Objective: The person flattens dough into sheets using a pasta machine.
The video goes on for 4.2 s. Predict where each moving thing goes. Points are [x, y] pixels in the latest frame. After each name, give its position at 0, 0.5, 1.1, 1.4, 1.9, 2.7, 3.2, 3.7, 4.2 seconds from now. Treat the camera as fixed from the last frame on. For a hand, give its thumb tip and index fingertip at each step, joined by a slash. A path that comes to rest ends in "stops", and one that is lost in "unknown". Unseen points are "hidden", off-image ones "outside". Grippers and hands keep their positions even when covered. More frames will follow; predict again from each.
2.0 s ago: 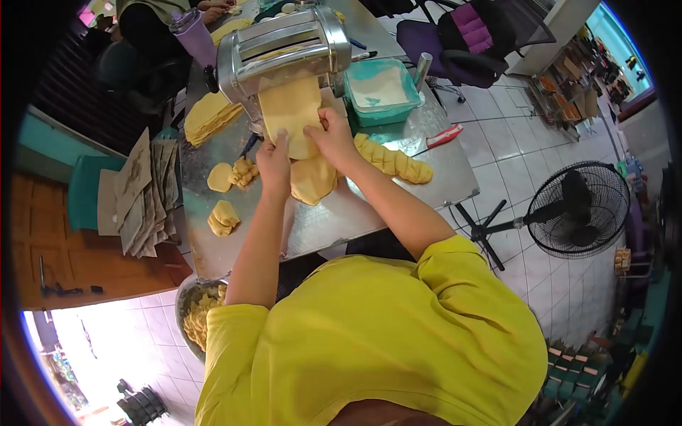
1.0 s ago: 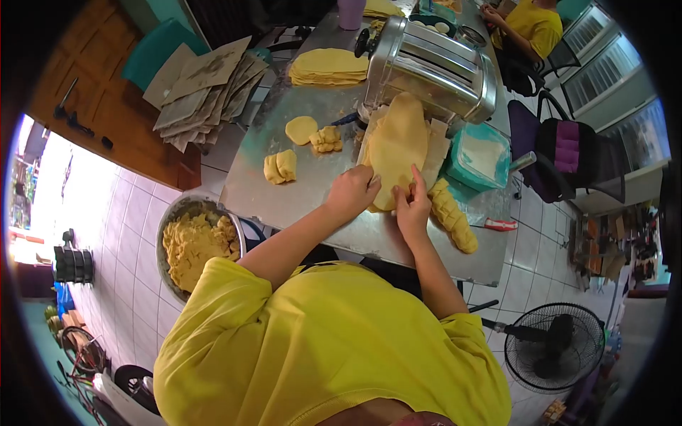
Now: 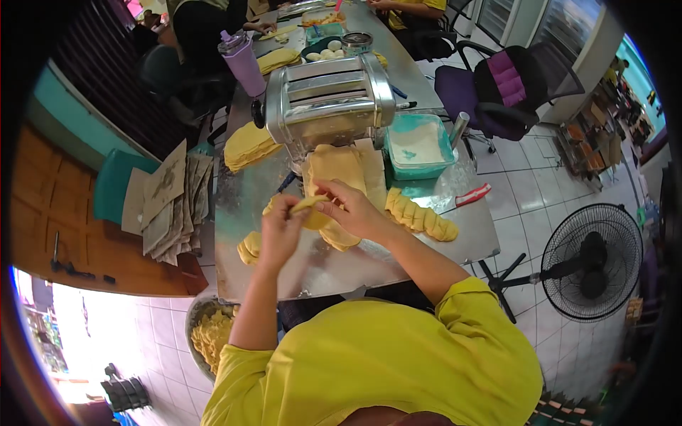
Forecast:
flat yellow dough piece: [310, 209] [411, 134] [387, 68] [323, 88] [324, 91] [322, 92] [319, 91] [305, 99] [332, 141]
left hand: [302, 208]/[298, 204] [330, 205]/[326, 191] [315, 123]/[303, 99] [319, 98]/[317, 79] [312, 100]/[318, 90] [312, 100]/[306, 95] [315, 98]/[315, 92] [327, 131]/[312, 129] [327, 138]/[314, 135]
right hand: [320, 203]/[318, 191] [416, 138]/[414, 133] [396, 64]/[390, 56] [324, 90]/[320, 83] [338, 95]/[331, 89] [334, 94]/[331, 91] [329, 94]/[336, 90] [326, 95]/[326, 93] [322, 94]/[317, 95]

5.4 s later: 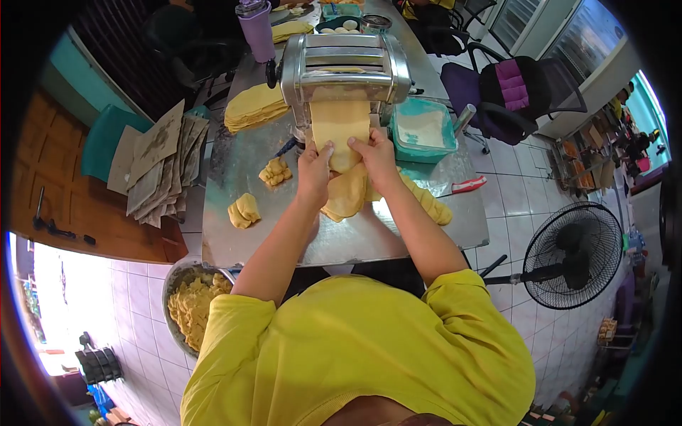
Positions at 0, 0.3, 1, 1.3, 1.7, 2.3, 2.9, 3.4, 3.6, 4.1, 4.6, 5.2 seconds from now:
flat yellow dough piece: [341, 130] [340, 136] [336, 161] stops
yellow dough portion: [249, 208] [249, 208] [249, 208] [249, 208] [242, 214] [253, 219] [279, 218] [236, 216] [239, 215] [313, 183] [418, 115] [440, 70]
left hand: [331, 142]/[336, 136] [329, 162]/[326, 154] [327, 192]/[310, 167] [238, 201]/[224, 188] [234, 225]/[224, 215] [253, 216]/[252, 204] [289, 218]/[287, 209] [227, 218]/[223, 208] [235, 215]/[236, 200] [311, 186]/[291, 146] [354, 162]/[334, 125] [332, 93]/[326, 63]
right hand: [351, 137]/[353, 131] [349, 161]/[354, 149] [350, 192]/[359, 164] [352, 195]/[354, 182] [306, 203]/[302, 189] [265, 223]/[256, 210] [304, 223]/[293, 214] [267, 182]/[267, 175] [266, 182]/[262, 175] [320, 172]/[314, 163] [422, 121]/[420, 115] [444, 65]/[444, 65]

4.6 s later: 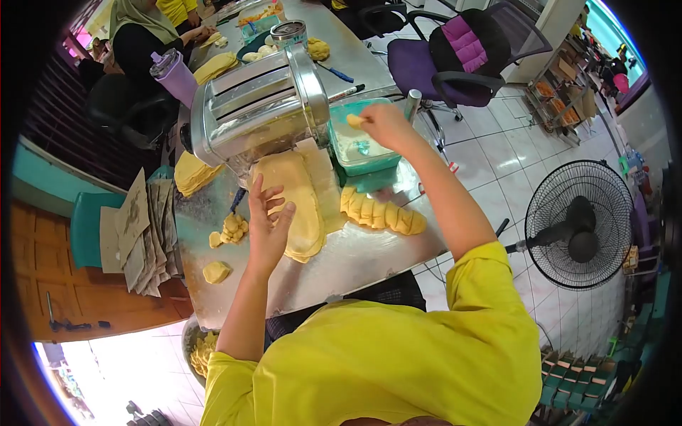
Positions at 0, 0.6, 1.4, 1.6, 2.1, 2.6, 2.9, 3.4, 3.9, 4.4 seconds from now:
yellow dough portion: [356, 121] [354, 69] [243, 103] [243, 102] [246, 103] [238, 108] [230, 113] [268, 143] [268, 156] [266, 166]
left hand: [293, 207]/[261, 175] [234, 155]/[216, 124] [233, 114]/[237, 76] [233, 112]/[238, 77] [239, 109]/[239, 81] [238, 142]/[224, 122] [263, 145]/[250, 145] [260, 145]/[250, 140] [256, 152]/[253, 145] [253, 174]/[256, 165]
right hand: [362, 127]/[359, 121] [355, 61]/[357, 61] [261, 99]/[254, 98] [256, 105]/[256, 103] [257, 103]/[257, 100] [250, 104]/[256, 99] [236, 110]/[240, 104] [242, 104]/[243, 105] [247, 107]/[244, 110] [277, 146]/[278, 134]

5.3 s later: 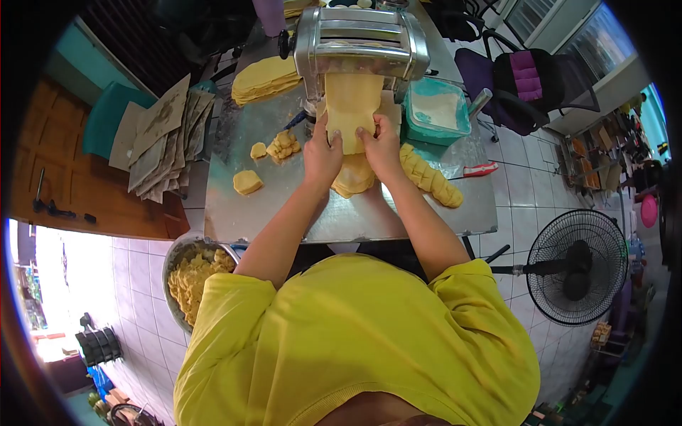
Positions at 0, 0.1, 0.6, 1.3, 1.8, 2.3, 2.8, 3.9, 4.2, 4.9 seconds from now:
yellow dough portion: [353, 110] [353, 112] [351, 126] [351, 139] stops
yellow dough portion: [247, 182] [247, 182] [247, 182] [249, 183] [271, 197] [261, 189] [264, 183] [426, 115] [445, 39] [361, 33]
left hand: [337, 133]/[327, 114] [338, 136]/[325, 115] [341, 155]/[326, 130] [250, 184]/[237, 177] [273, 189]/[283, 184] [266, 187]/[265, 177] [263, 185]/[265, 172] [344, 131]/[328, 96] [350, 56]/[343, 16] [353, 38]/[365, 13]
right hand: [359, 129]/[368, 117] [359, 132]/[370, 118] [361, 149]/[373, 132] [348, 162]/[346, 146] [285, 200]/[269, 182] [281, 195]/[272, 186] [278, 159]/[273, 142] [429, 113]/[424, 109] [454, 44]/[452, 35] [371, 41]/[364, 38]

